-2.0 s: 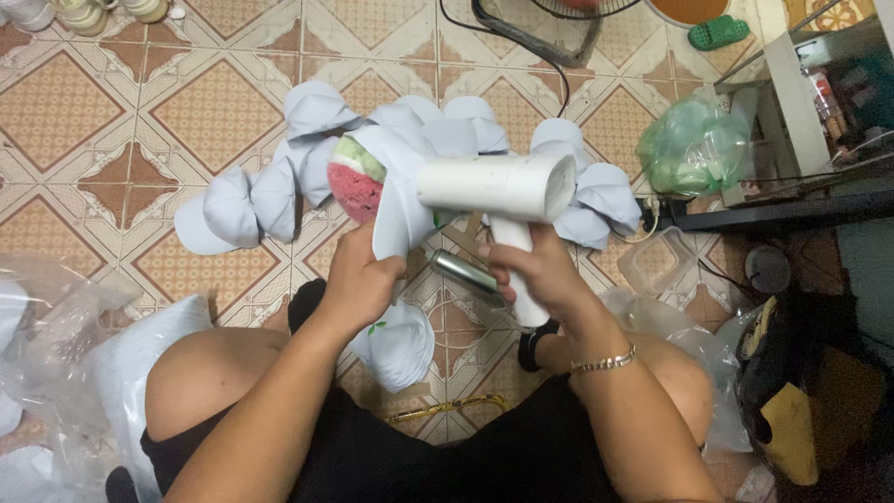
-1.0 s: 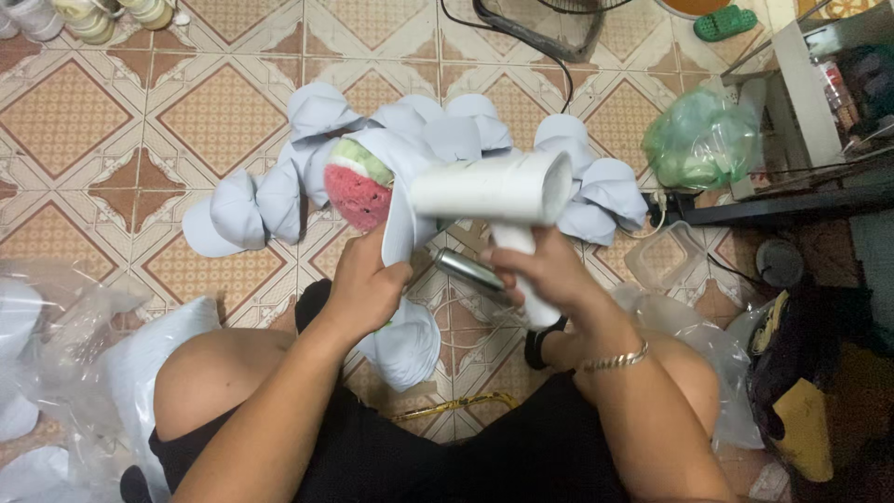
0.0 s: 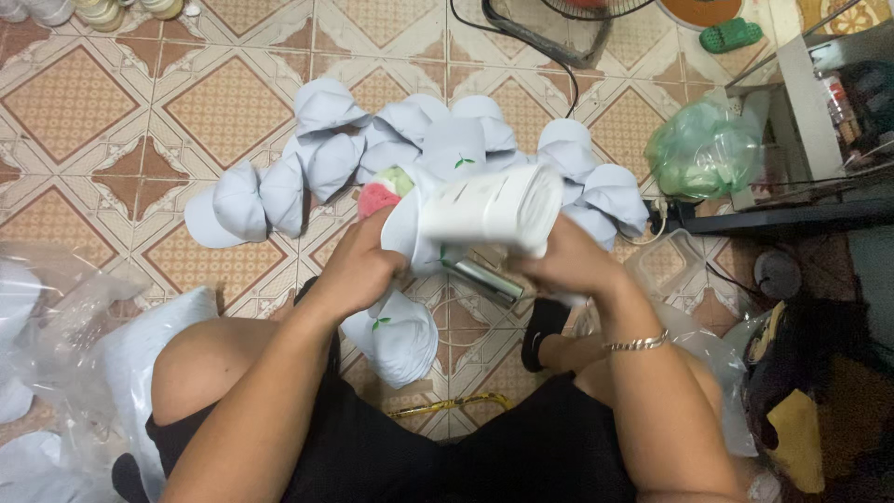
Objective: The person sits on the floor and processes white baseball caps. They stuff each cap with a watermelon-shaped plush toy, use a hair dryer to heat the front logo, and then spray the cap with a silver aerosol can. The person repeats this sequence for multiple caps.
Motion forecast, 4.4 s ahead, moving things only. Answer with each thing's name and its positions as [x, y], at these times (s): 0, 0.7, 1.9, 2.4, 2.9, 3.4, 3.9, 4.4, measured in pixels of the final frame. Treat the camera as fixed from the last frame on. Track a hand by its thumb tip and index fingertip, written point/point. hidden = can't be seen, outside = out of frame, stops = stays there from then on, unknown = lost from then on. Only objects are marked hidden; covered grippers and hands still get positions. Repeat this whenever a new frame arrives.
white cap with green sprout logo: [409, 224] [377, 171] [504, 254] [532, 372] [543, 394] [556, 373] [519, 402] [582, 357]
white handheld dryer: [496, 212] [484, 221] [450, 350] stops
watermelon plush toy: [383, 193] hidden hidden [416, 297] [411, 330] [414, 315] [444, 357] [371, 392]
brown patterned cloth: hidden hidden hidden [468, 274] [485, 320] [484, 317] [482, 360] [341, 235]
left hand: [400, 262]/[411, 225] [339, 215]/[339, 172] [406, 328]/[453, 258] [525, 422]/[519, 371] [513, 487]/[521, 478] [509, 465]/[487, 475] [504, 449]/[501, 406] [299, 473]/[295, 383]
right hand: [507, 266]/[500, 218] [494, 248]/[498, 244] [543, 339]/[536, 322] [585, 403]/[583, 386] [615, 400]/[625, 387] [633, 396]/[627, 372] [568, 465]/[562, 452] [618, 334]/[614, 327]

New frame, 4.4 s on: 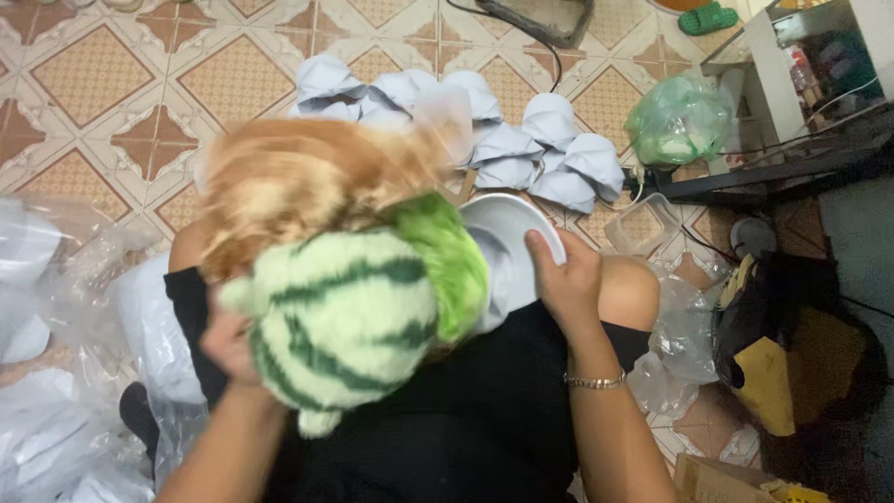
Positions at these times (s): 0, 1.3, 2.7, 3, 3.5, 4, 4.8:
white cap with green sprout logo: [506, 258] [363, 203] [309, 135] [276, 131] [235, 170] [134, 268] [103, 293]
watermelon plush toy: [342, 324] [410, 212] stops
brown patterned cloth: [314, 182] [317, 260] stops
bright green cloth: [450, 265] [380, 262] stops
silver aerosol can: hidden hidden [449, 254] [505, 291] [608, 321] [504, 296] [488, 340]
left hand: [257, 298]/[258, 245] [295, 277]/[334, 183] [271, 163]/[292, 135] [227, 161]/[258, 123] [245, 270]/[248, 183] [121, 343]/[136, 235] [86, 353]/[78, 255]
right hand: [531, 233]/[532, 233] [649, 365]/[651, 359] [450, 281]/[475, 269] [496, 301]/[509, 306] [588, 392]/[540, 245] [494, 331]/[481, 259] [486, 326]/[535, 249]

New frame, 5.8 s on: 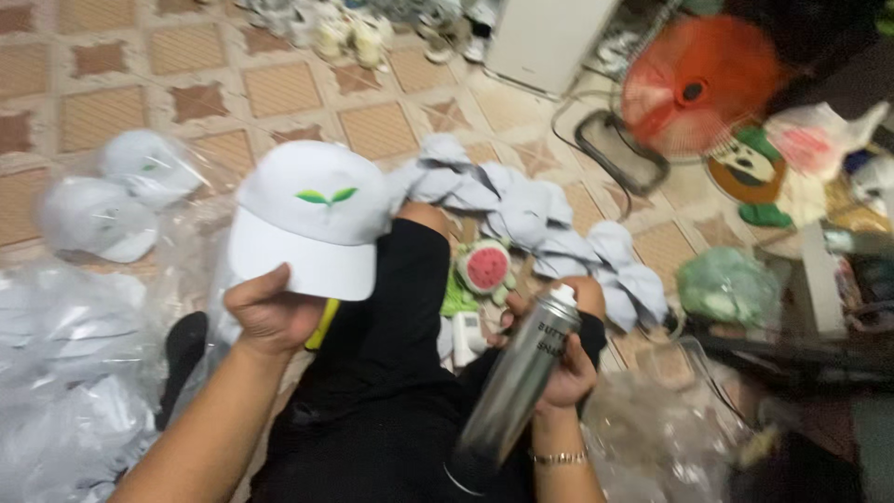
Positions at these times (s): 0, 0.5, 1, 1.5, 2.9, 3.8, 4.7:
white cap with green sprout logo: [307, 219] [260, 229] [183, 239] [197, 246] [268, 248] [186, 225] [421, 141]
silver aerosol can: [514, 387] [501, 374] [427, 278] [362, 248] [352, 227] [711, 348] [633, 341]
left hand: [282, 273]/[296, 208] [189, 295]/[250, 203] [82, 311]/[172, 183] [71, 328]/[189, 199] [317, 375]/[319, 322] [216, 301]/[211, 274] [406, 172]/[398, 170]
right hand: [581, 339]/[537, 295] [544, 345]/[529, 273] [400, 314]/[420, 248] [341, 278]/[341, 209] [326, 264]/[316, 186] [709, 318]/[789, 325] [631, 324]/[685, 322]

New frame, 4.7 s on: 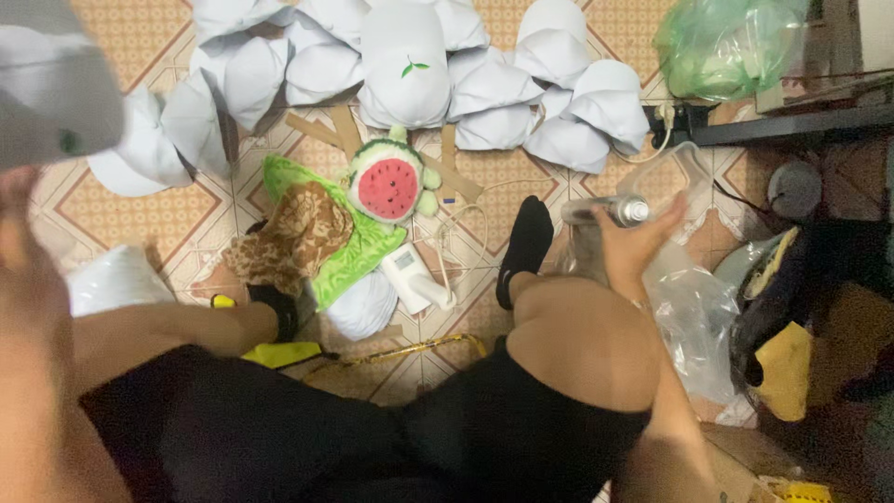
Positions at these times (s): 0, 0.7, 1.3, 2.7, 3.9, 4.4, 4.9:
white cap with green sprout logo: [53, 84] [169, 105] [88, 82] [399, 437] [403, 424] [417, 436] [414, 461]
brown cardboard strip: [345, 133] [345, 133] [302, 101] [340, 384] [365, 428] [367, 452] [367, 493]
left hand: [72, 188]/[62, 177] [161, 191]/[133, 197] [108, 197]/[47, 203] outside/[362, 485] outside outside outside
right hand: [598, 202]/[674, 188] [386, 126]/[394, 124] [312, 125]/[308, 122] [388, 392]/[373, 355] [401, 401]/[376, 371] [401, 442]/[382, 418] [402, 470]/[393, 436]

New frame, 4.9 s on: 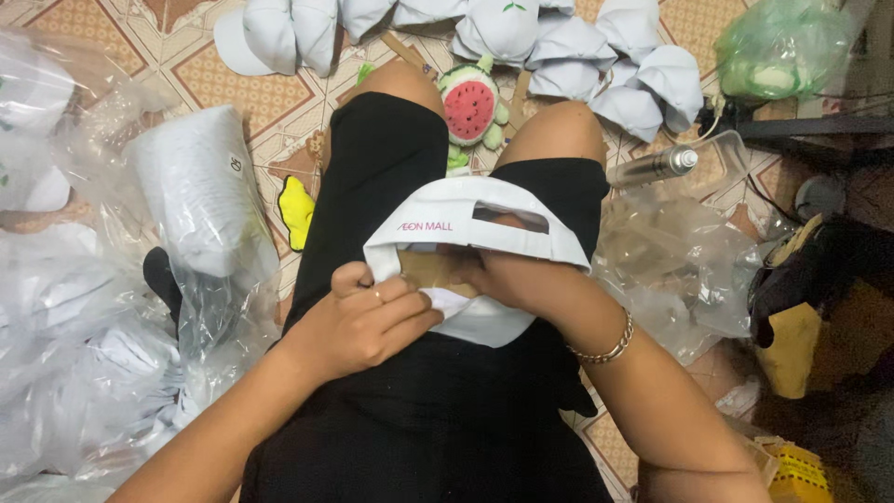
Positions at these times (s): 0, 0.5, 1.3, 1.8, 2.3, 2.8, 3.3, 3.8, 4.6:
white cap with green sprout logo: [475, 254] [471, 257] [454, 266] [458, 262] [460, 255] [455, 260] [459, 274] [470, 273] [439, 335]
brown cardboard strip: [436, 268] [425, 271] [409, 276] [412, 275] [433, 277] stops
left hand: [417, 324]/[434, 314] [427, 293]/[430, 285] [391, 243]/[372, 205] [378, 223]/[381, 205] [396, 212]/[390, 186] [372, 244]/[396, 214] [397, 280]/[434, 246] [472, 293]/[455, 273] [378, 271]/[431, 252]
right hand: [458, 276]/[454, 251] [444, 279]/[440, 254] [421, 288]/[421, 272] [422, 289]/[419, 282] [557, 241]/[606, 206] [538, 264]/[536, 248] [547, 277]/[509, 257] [510, 293]/[555, 244] [601, 365]/[598, 333]

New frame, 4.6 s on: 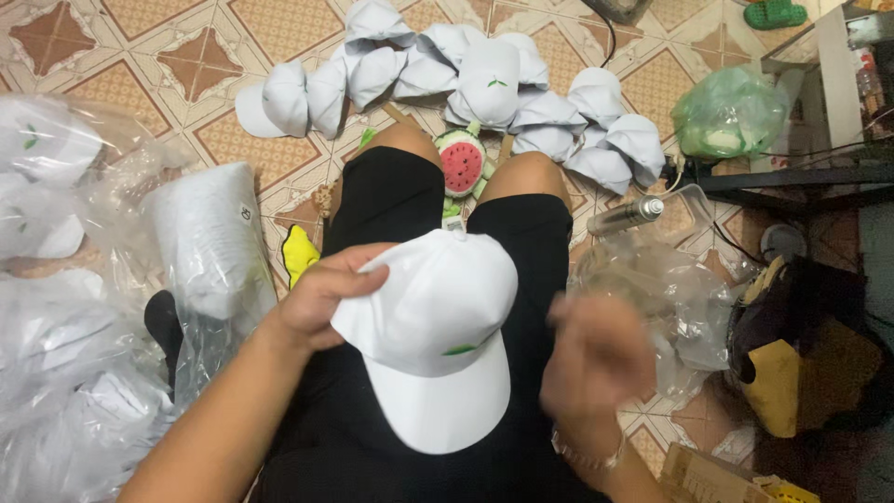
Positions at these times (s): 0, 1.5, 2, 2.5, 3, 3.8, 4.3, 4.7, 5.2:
white cap with green sprout logo: [436, 333] [459, 269] [432, 260] [446, 267] [458, 273] [461, 267] [460, 270] stops
brown cardboard strip: [440, 238] [440, 238] [396, 246] [411, 253] [426, 260] [427, 248] [435, 263] [431, 269] [439, 270]
left hand: [382, 272]/[427, 260] [446, 232]/[465, 167] [433, 307]/[410, 284] [392, 253]/[390, 252] [444, 306]/[427, 291] [420, 294]/[427, 285] [426, 300]/[425, 292] [432, 292]/[415, 285] [431, 280]/[418, 280]
right hand: [579, 336]/[575, 309] [485, 306]/[496, 284] [448, 261]/[431, 243] [454, 267]/[438, 242] [463, 273]/[468, 267] [460, 270]/[472, 263] [458, 278]/[458, 263] [451, 290]/[448, 278] [452, 302]/[463, 300]

